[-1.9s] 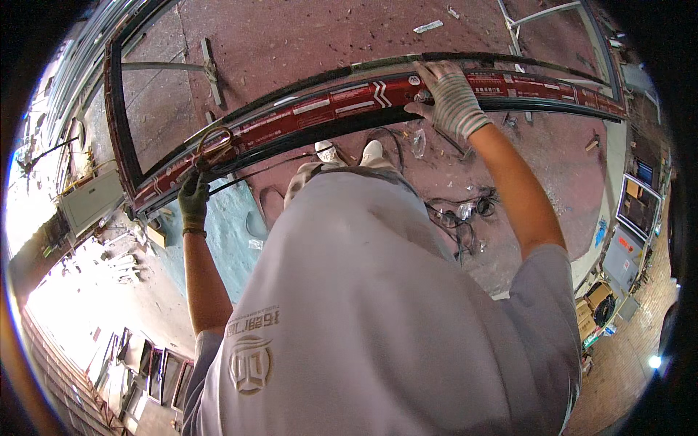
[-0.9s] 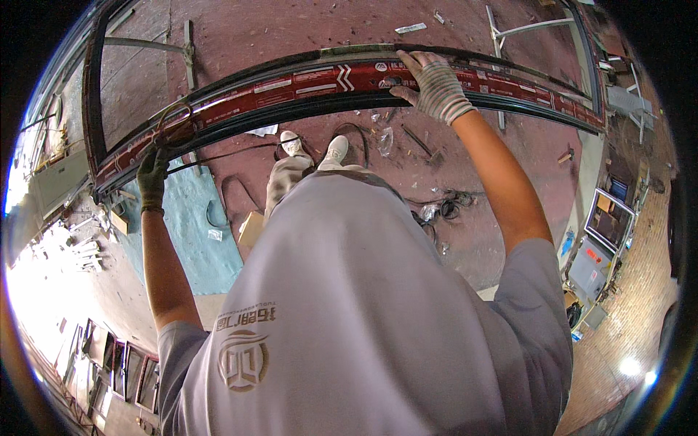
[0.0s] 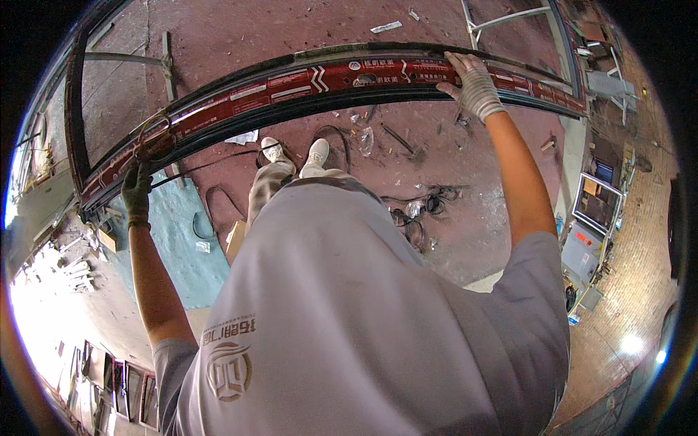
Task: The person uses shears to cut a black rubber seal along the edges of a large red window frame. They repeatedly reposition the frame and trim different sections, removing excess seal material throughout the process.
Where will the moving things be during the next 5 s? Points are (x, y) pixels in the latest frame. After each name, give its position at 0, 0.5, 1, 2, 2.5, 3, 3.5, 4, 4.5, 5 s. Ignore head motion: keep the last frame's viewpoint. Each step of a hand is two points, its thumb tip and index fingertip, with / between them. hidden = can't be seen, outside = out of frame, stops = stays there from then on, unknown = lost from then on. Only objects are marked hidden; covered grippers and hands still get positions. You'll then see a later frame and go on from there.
black rubber seal strip: (188, 171) (187, 173) (193, 172) (133, 192) (147, 200) (175, 192) (165, 178) (152, 194) (81, 263) (75, 256)
left hand: (141, 166)/(139, 158) (140, 166)/(140, 159) (160, 165)/(159, 160) (121, 206)/(120, 209) (127, 218)/(130, 219) (138, 218)/(141, 219) (121, 210)/(125, 211) (127, 223)/(132, 222) (95, 234)/(96, 229) (84, 220)/(89, 221)
right hand: (440, 85)/(449, 51) (291, 101)/(303, 61) (308, 162)/(307, 141) (220, 180)/(228, 162) (207, 223)/(218, 215) (166, 234)/(173, 227) (224, 263)/(234, 258) (182, 269)/(186, 259) (89, 316)/(97, 308) (93, 255)/(99, 248)

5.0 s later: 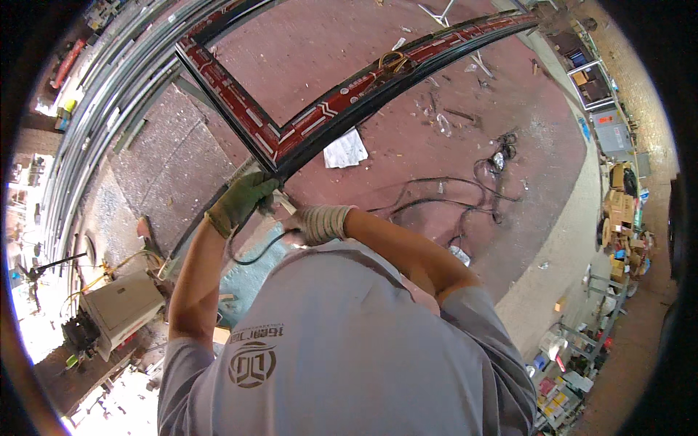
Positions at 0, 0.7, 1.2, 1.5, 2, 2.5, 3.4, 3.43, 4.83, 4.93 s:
large metal shears: (390, 63) (389, 65) (405, 80) (372, 169) (316, 205) (318, 205) (316, 203) (316, 204) (456, 188) (522, 184)
black rubber seal strip: (242, 259) (308, 173) (302, 169) (294, 178) (286, 178) (285, 178) (284, 176) (284, 177) (421, 126) (421, 126)
left hand: (276, 183)/(279, 189) (276, 200)/(279, 206) (278, 199)/(282, 203) (283, 190)/(287, 187) (282, 185)/(286, 187) (286, 184)/(292, 185) (286, 184)/(291, 185) (286, 184)/(291, 186) (362, 177)/(371, 165) (359, 183)/(366, 168)
right hand: (286, 242)/(288, 237) (407, 70)/(389, 61) (410, 87)/(406, 79) (369, 186)/(370, 185) (315, 222)/(317, 224) (312, 221)/(329, 219) (311, 221)/(327, 219) (311, 222)/(327, 219) (444, 195)/(442, 186) (503, 182)/(502, 177)

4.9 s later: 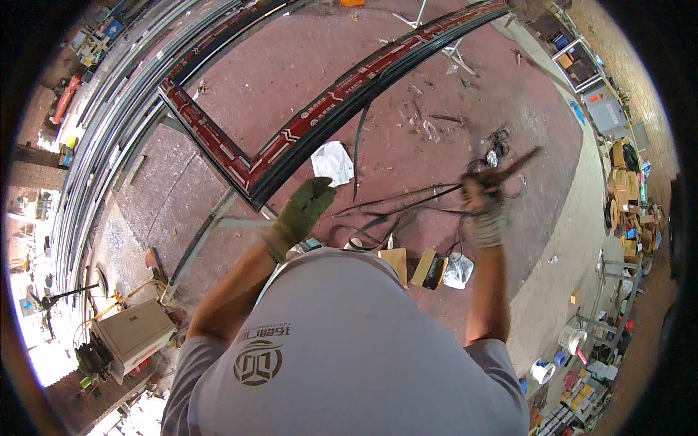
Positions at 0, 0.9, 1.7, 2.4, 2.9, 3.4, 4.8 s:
large metal shears: (496, 178) hidden (464, 232) (518, 166) (510, 119) (478, 109) (465, 124)
black rubber seal strip: (358, 147) (379, 111) (413, 112) (520, 97) (494, 60) (476, 42) (457, 42)
left hand: (325, 201)/(330, 186) (374, 163)/(377, 159) (419, 183)/(417, 183) (483, 134)/(488, 139) (469, 106)/(469, 112) (463, 78)/(465, 79) (454, 77)/(452, 83)
right hand: (476, 179)/(475, 175) (414, 287)/(416, 284) (440, 227)/(442, 231) (498, 155)/(499, 154) (479, 109)/(486, 107) (483, 111)/(468, 132) (459, 136)/(457, 145)

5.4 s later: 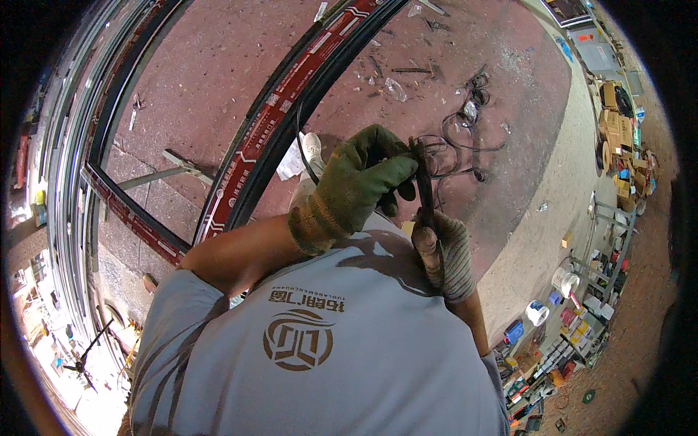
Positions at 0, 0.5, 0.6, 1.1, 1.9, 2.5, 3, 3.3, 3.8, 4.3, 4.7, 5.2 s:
large metal shears: (425, 196) (435, 192) (430, 193) (427, 197) (444, 187) (372, 185) (300, 225) (250, 291) (223, 326) (263, 339) (297, 343) (286, 355)
black rubber seal strip: (408, 155) (413, 154) (414, 155) (416, 151) (419, 148) (306, 169) (296, 151) (304, 168) (317, 115) (305, 144) (235, 261) (223, 263)
left hand: (409, 159)/(404, 160) (411, 161)/(408, 159) (412, 160)/(409, 158) (418, 158)/(412, 157) (418, 152)/(416, 148) (388, 179)/(391, 178) (304, 216)/(326, 208) (238, 290)/(277, 266) (209, 329)/(228, 304) (252, 336)/(253, 324) (284, 350)/(285, 331) (275, 361)/(275, 344)
right hand: (410, 234)/(415, 235) (424, 229)/(415, 226) (419, 236)/(414, 231) (408, 233)/(412, 228) (423, 218)/(418, 216) (373, 208)/(374, 191) (328, 213)/(299, 191) (301, 237)/(279, 234) (328, 117)/(312, 111) (312, 118)/(300, 115) (242, 249)/(221, 246) (223, 262)/(208, 260)

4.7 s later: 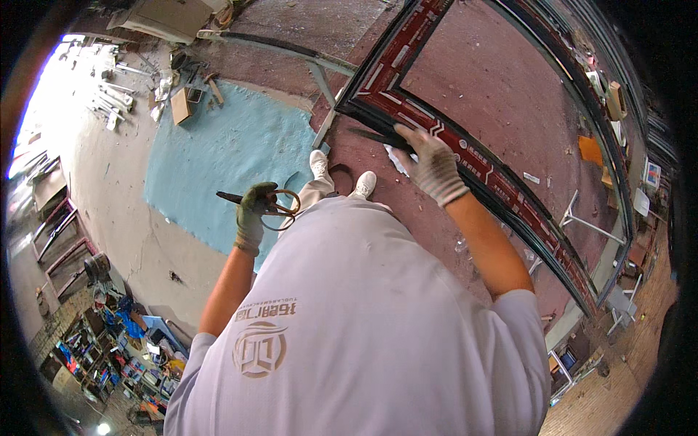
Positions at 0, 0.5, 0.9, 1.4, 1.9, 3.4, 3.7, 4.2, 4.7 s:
large metal shears: (262, 205) (235, 189) (209, 157) (212, 161) stops
black rubber seal strip: (376, 136) (357, 111) (350, 109) (343, 104) (341, 104) (348, 108) (346, 106) (353, 111) (353, 111)
left hand: (251, 191)/(272, 186) (225, 176)/(246, 172) (203, 144)/(222, 141) (205, 149)/(224, 147) (206, 144)/(226, 144) (212, 145)/(230, 145) (210, 146)/(229, 145) stops
right hand: (398, 152)/(402, 126) (373, 119)/(377, 102) (376, 119)/(380, 112) (377, 108)/(385, 101) (365, 107)/(400, 81) (367, 108)/(410, 81) (367, 107)/(410, 80) (372, 112)/(418, 83) (373, 110)/(419, 81)

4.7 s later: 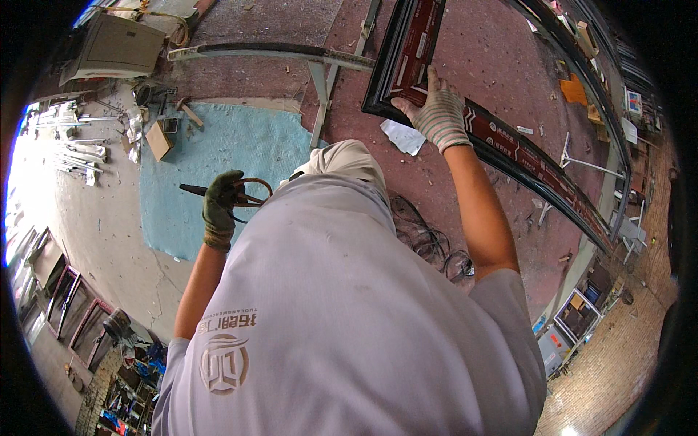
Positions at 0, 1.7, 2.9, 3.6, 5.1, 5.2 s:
large metal shears: (230, 195) (222, 196) (224, 201) (225, 206) (255, 231) (259, 237)
left hand: (218, 182)/(238, 175) (209, 183)/(226, 176) (211, 187)/(228, 181) (210, 192)/(226, 186) (241, 218)/(254, 214) (243, 222)/(255, 217)
right hand: (395, 104)/(434, 67) (418, 115)/(443, 81) (444, 123)/(462, 91) (453, 130)/(471, 97) (460, 137)/(479, 106) (459, 136)/(478, 105)

